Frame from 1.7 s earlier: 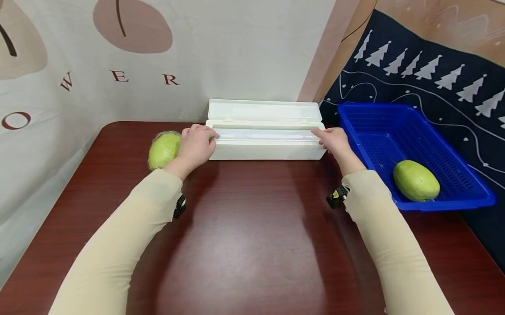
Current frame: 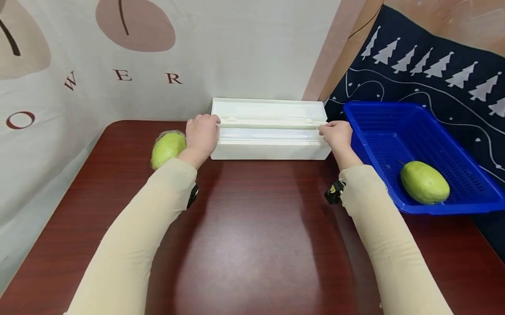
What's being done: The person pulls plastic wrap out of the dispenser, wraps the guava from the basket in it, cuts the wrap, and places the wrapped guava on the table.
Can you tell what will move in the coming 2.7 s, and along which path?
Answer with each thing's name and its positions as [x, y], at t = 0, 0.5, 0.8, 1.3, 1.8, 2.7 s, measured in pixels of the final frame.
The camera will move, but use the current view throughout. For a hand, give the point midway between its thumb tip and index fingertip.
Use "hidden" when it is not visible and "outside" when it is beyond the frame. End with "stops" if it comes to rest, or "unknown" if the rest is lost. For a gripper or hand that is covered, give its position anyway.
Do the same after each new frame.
clear plastic wrap sheet: [270, 132] [269, 132] [270, 130] [271, 127] [274, 121] [281, 106]
left hand: [211, 125] [212, 123] [212, 122] [211, 114] [209, 102] [205, 74]
right hand: [316, 129] [314, 126] [313, 124] [318, 120] [328, 111] [347, 84]

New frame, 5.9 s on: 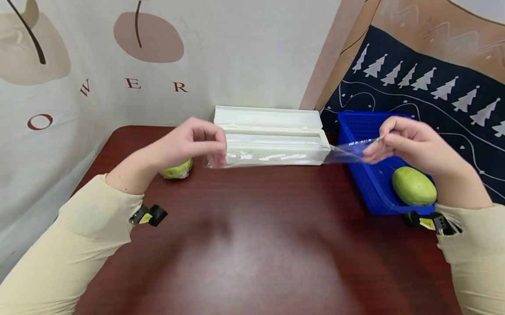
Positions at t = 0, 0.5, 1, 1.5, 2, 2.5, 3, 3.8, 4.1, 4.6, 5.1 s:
green guava: [414, 186] [414, 186] [414, 186] [414, 186] [414, 186] [414, 186] [414, 186] [414, 186] [414, 186] [412, 184] [416, 170]
clear plastic wrap sheet: [284, 156] [280, 188] [277, 195] [275, 200] stops
left hand: [216, 155] [221, 213] [218, 236] [217, 248] [223, 244] [230, 226] [229, 217] [228, 219] unknown
right hand: [377, 141] [351, 202] [346, 233] [330, 251] [318, 244] [316, 227] [315, 216] [414, 166] [421, 172] [414, 182] [414, 164]

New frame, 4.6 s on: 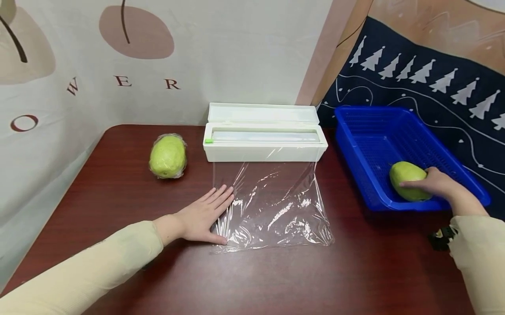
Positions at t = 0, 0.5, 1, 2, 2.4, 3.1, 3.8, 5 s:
green guava: [411, 181] [415, 167] [403, 152] [288, 171] [271, 186] [263, 195] [261, 198] [261, 198]
right hand: [412, 178] [413, 159] [402, 146] [288, 165] [269, 180] [260, 192] [261, 196] [321, 246]

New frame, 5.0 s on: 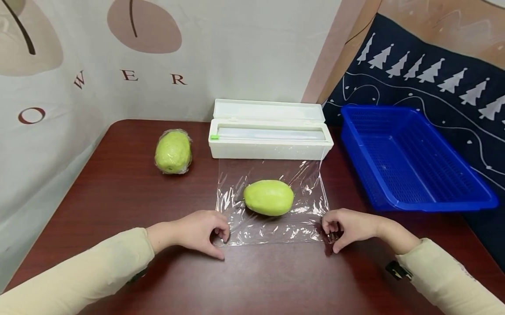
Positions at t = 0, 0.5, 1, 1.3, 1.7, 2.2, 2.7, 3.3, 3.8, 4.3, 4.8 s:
clear plastic wrap sheet: [273, 203] [273, 200] [272, 199] [272, 198] [271, 195] [270, 189] [271, 184] [270, 180] [271, 179] [270, 177] [269, 173]
left hand: [216, 251] [214, 246] [213, 244] [212, 244] [211, 238] [210, 226] [212, 214] [218, 201] [221, 190] [220, 180] [221, 176]
right hand: [326, 244] [328, 243] [332, 242] [334, 240] [337, 235] [338, 227] [338, 218] [336, 210] [331, 196] [326, 191] [315, 187]

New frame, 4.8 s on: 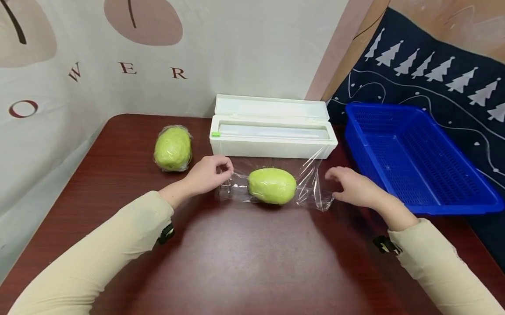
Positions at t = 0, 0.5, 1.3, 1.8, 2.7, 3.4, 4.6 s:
green guava: [272, 186] [267, 191] [271, 188] [272, 182] [272, 176] [270, 171] [273, 164]
clear plastic wrap sheet: [275, 178] [272, 179] [274, 178] [274, 175] [274, 172] [273, 168] [274, 166]
left hand: [222, 175] [220, 177] [256, 196] [257, 185] [260, 177] [259, 173] [259, 164]
right hand: [319, 188] [274, 191] [276, 183] [283, 174] [280, 172] [279, 164] [279, 156]

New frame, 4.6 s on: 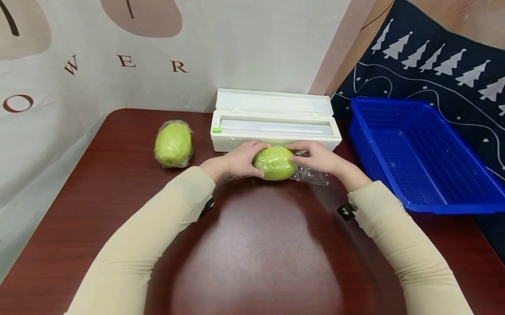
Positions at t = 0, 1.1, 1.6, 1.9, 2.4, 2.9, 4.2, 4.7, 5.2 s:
left hand: [261, 161] [260, 158] [256, 159] [256, 156] [254, 158] [254, 156] [249, 155] [218, 133] [212, 126]

